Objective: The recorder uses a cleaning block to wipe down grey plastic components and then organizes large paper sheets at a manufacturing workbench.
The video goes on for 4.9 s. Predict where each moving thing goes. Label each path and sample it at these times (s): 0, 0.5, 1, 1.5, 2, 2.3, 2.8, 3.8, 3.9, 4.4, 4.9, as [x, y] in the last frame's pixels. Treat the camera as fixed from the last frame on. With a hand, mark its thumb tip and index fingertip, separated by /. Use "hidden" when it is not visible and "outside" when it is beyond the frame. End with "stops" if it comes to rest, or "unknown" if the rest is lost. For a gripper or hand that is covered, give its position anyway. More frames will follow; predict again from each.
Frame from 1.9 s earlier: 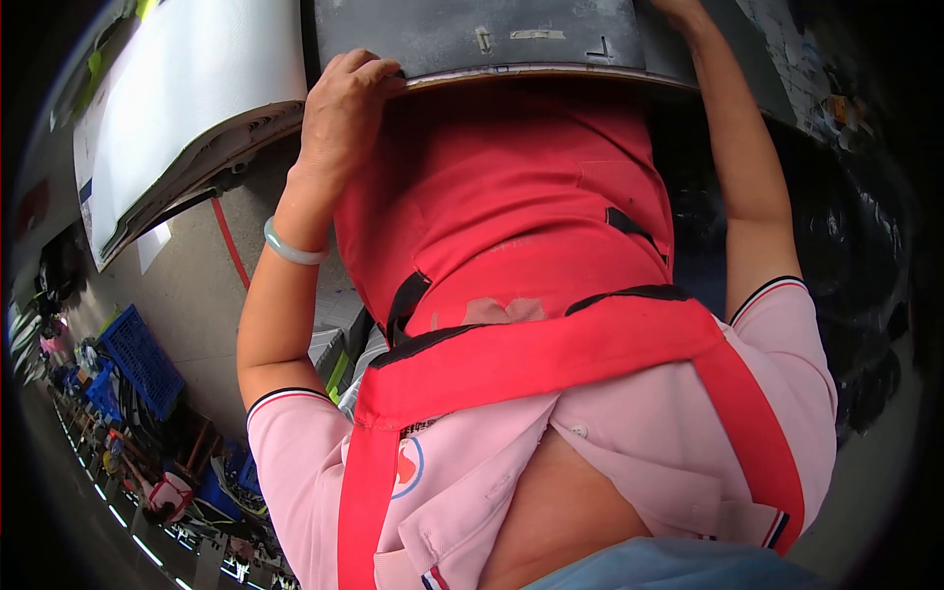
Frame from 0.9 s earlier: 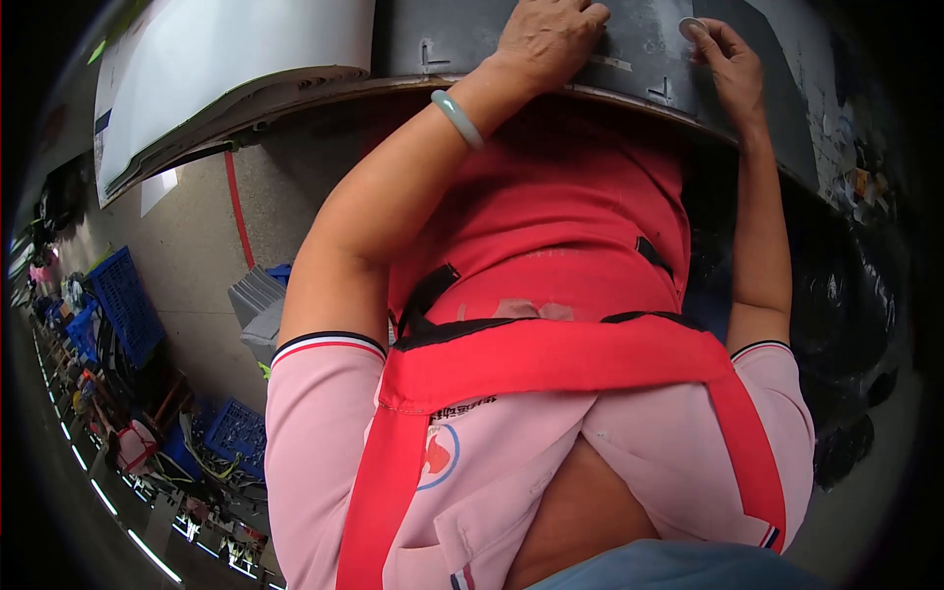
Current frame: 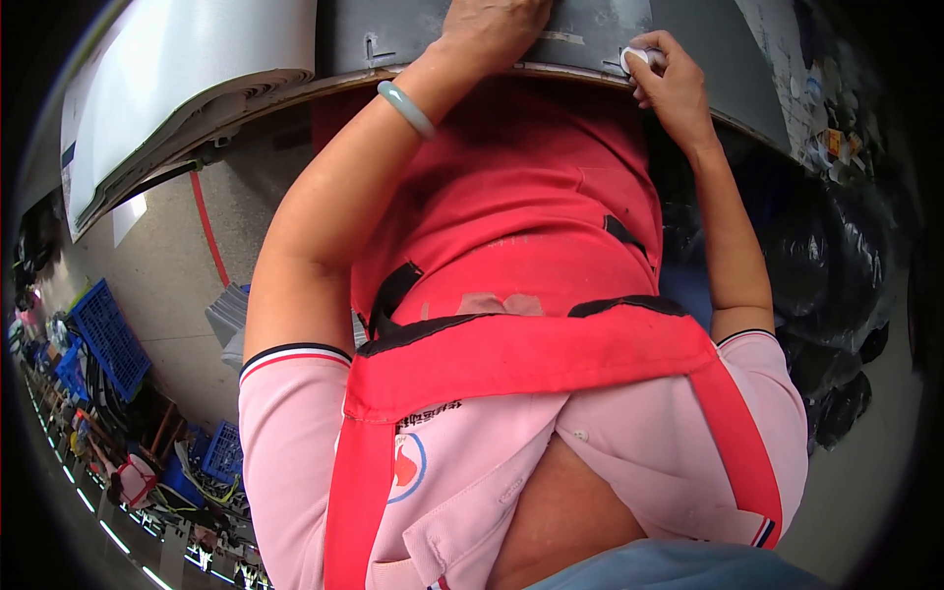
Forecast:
dark grey slotted template: [428, 18] [428, 18] [428, 18] [428, 18] [428, 18] [428, 18] [428, 18] [428, 18] [428, 18] [428, 18] outside
round white chalk piece: [634, 59] outside outside outside outside outside outside [402, 31] [390, 39] outside outside
right hand: [628, 52]/[628, 43] outside outside outside outside outside outside [396, 33]/[404, 21] [389, 44]/[399, 28] outside outside

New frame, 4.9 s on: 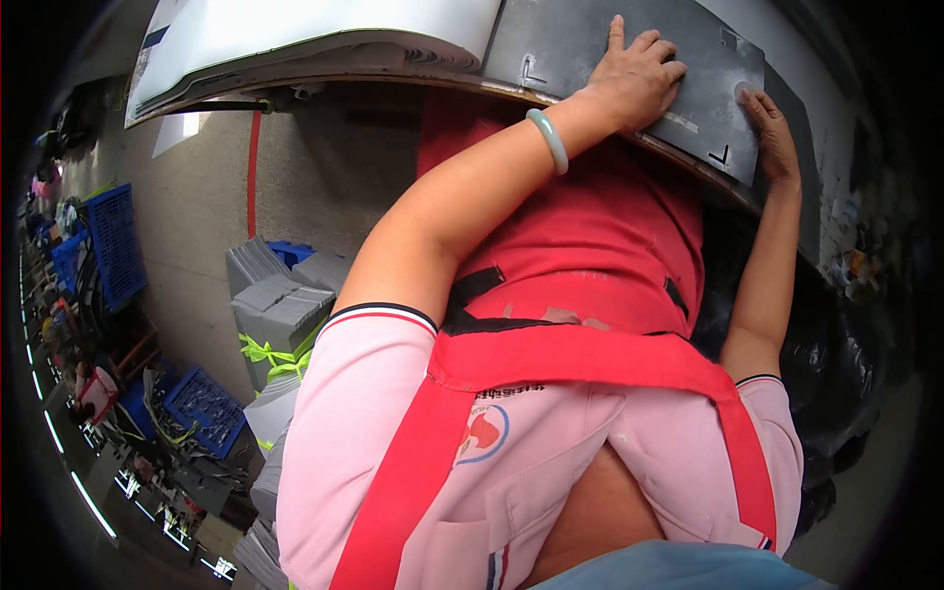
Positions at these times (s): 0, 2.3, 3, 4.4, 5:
dark grey slotted template: [643, 62] [688, 72] [722, 113] [628, 80] [625, 79]
round white chalk piece: [743, 93] [794, 160] [796, 182] [739, 100] [742, 101]
grey fabric sheet with white backing: [797, 140] [846, 193] outside outside outside
left hand: [674, 86]/[685, 71] [799, 124]/[801, 112] [180, 10]/[183, 26] [551, 92]/[555, 74] [544, 91]/[545, 77]
right hand: [750, 95]/[744, 93] [797, 163]/[788, 144] [796, 181]/[780, 161] [740, 97]/[739, 105] [734, 95]/[734, 103]

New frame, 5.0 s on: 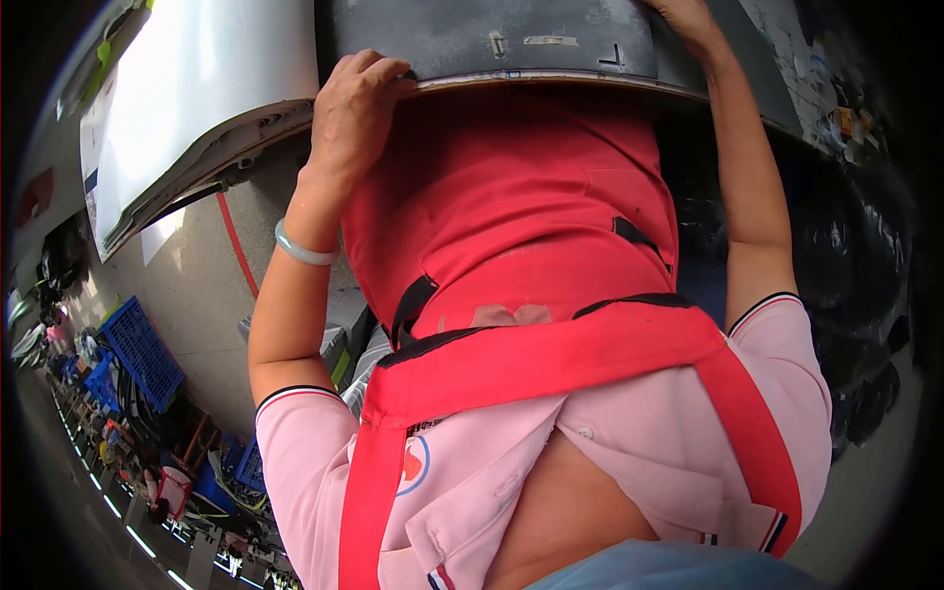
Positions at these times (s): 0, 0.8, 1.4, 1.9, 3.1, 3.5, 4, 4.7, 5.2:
dark grey slotted template: [494, 24] [504, 12] outside stops
round white chalk piece: outside outside [628, 52] [632, 53] outside outside outside outside outside
left hand: [405, 81]/[402, 67] [504, 30]/[497, 33] [533, 6]/outside [536, 7]/outside [539, 15]/outside [539, 13]/outside [549, 16]/outside stops
right hand: outside outside [631, 55]/[627, 48] [623, 55]/[628, 46] outside outside outside outside outside

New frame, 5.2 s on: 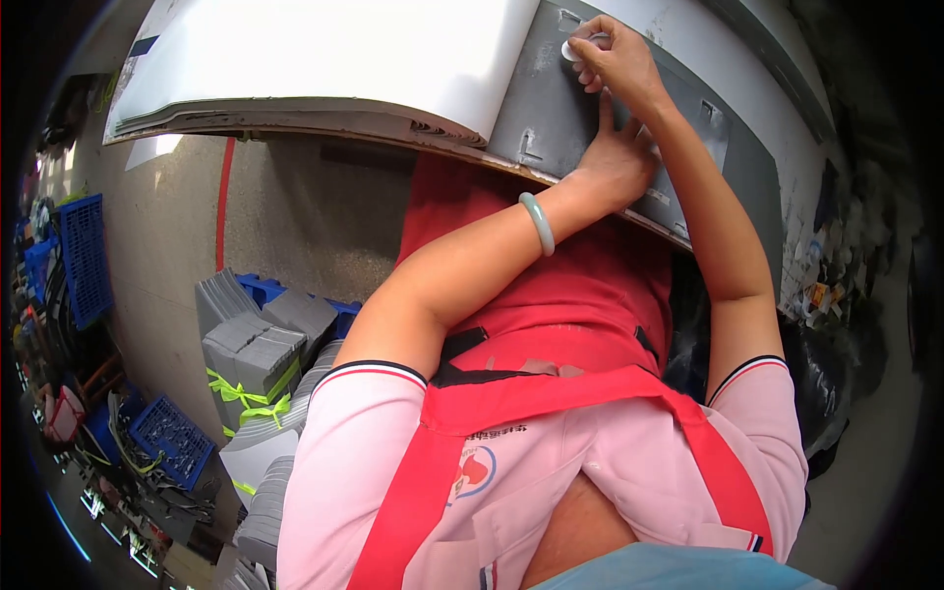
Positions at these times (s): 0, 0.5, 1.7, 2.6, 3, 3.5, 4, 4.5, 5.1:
dark grey slotted template: [619, 115] [619, 115] [617, 122] [680, 137] [683, 144] [672, 148] stops
round white chalk piece: [572, 50] [529, 144] [730, 142] hidden hidden hidden hidden hidden hidden
left hand: [652, 158]/[659, 138] [654, 165]/[665, 136] [648, 142]/[657, 128] [582, 177]/[590, 162] [606, 186]/[600, 175] [626, 200]/[619, 192] [638, 206]/[627, 200] [626, 195]/[618, 194] [620, 202]/[612, 199]
right hand: [567, 39]/[572, 39] [521, 134]/[527, 133] [730, 140]/[726, 138] [750, 145]/[729, 118] [744, 140]/[730, 122] stops

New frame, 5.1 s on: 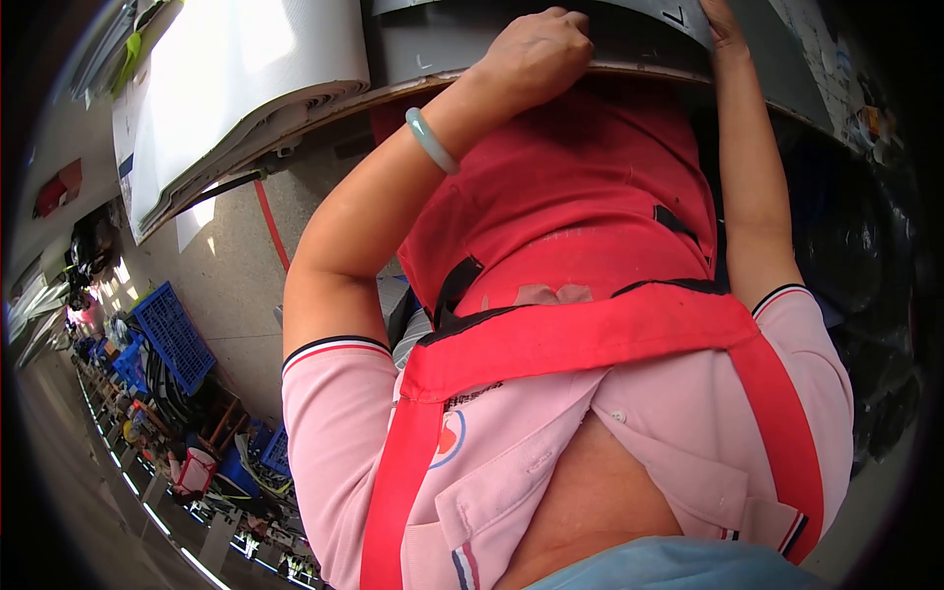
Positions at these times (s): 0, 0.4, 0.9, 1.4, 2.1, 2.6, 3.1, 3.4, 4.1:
dark grey slotted template: [627, 3] [634, 1] [632, 4] [646, 16] [656, 15] stops
left hand: [579, 65]/[571, 66] [585, 63]/[588, 56] [585, 49]/[579, 49] [573, 58]/[563, 61] [574, 62]/[560, 66] [574, 57]/[564, 58] [575, 57]/[562, 61] [574, 56]/[562, 61] [577, 53]/[575, 52]

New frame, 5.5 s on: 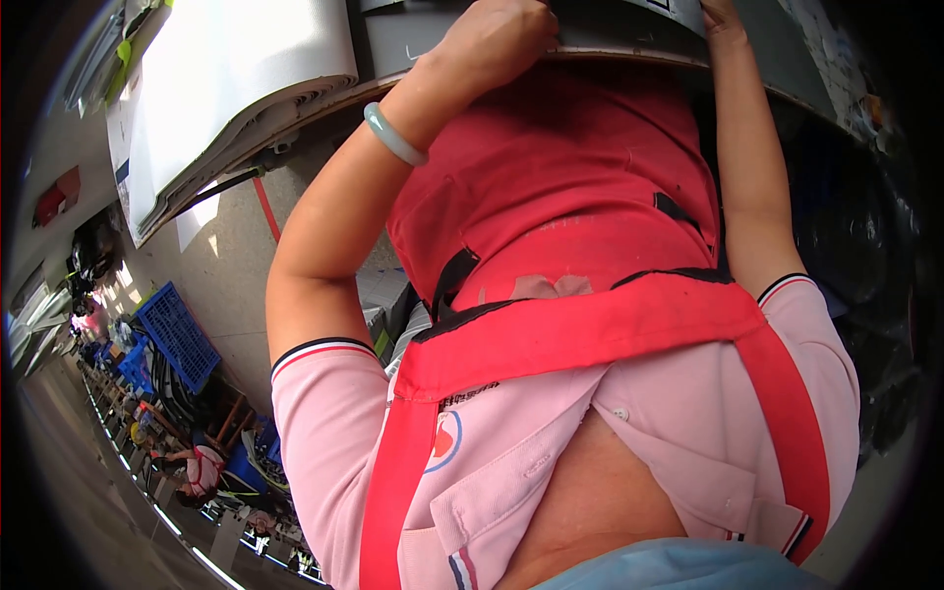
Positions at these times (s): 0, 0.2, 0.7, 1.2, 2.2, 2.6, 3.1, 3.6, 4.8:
dark grey slotted template: [649, 3] [652, 1] outside [647, 1] [662, 9] [658, 4] outside [652, 2] [673, 12]
left hand: [554, 44]/[542, 48] [554, 43]/[544, 48] [549, 40]/[549, 36] [545, 49]/[541, 39] [538, 37]/[538, 31] [530, 34]/[527, 32] [543, 32]/[535, 26] [542, 39]/[535, 31] [557, 39]/[548, 29]

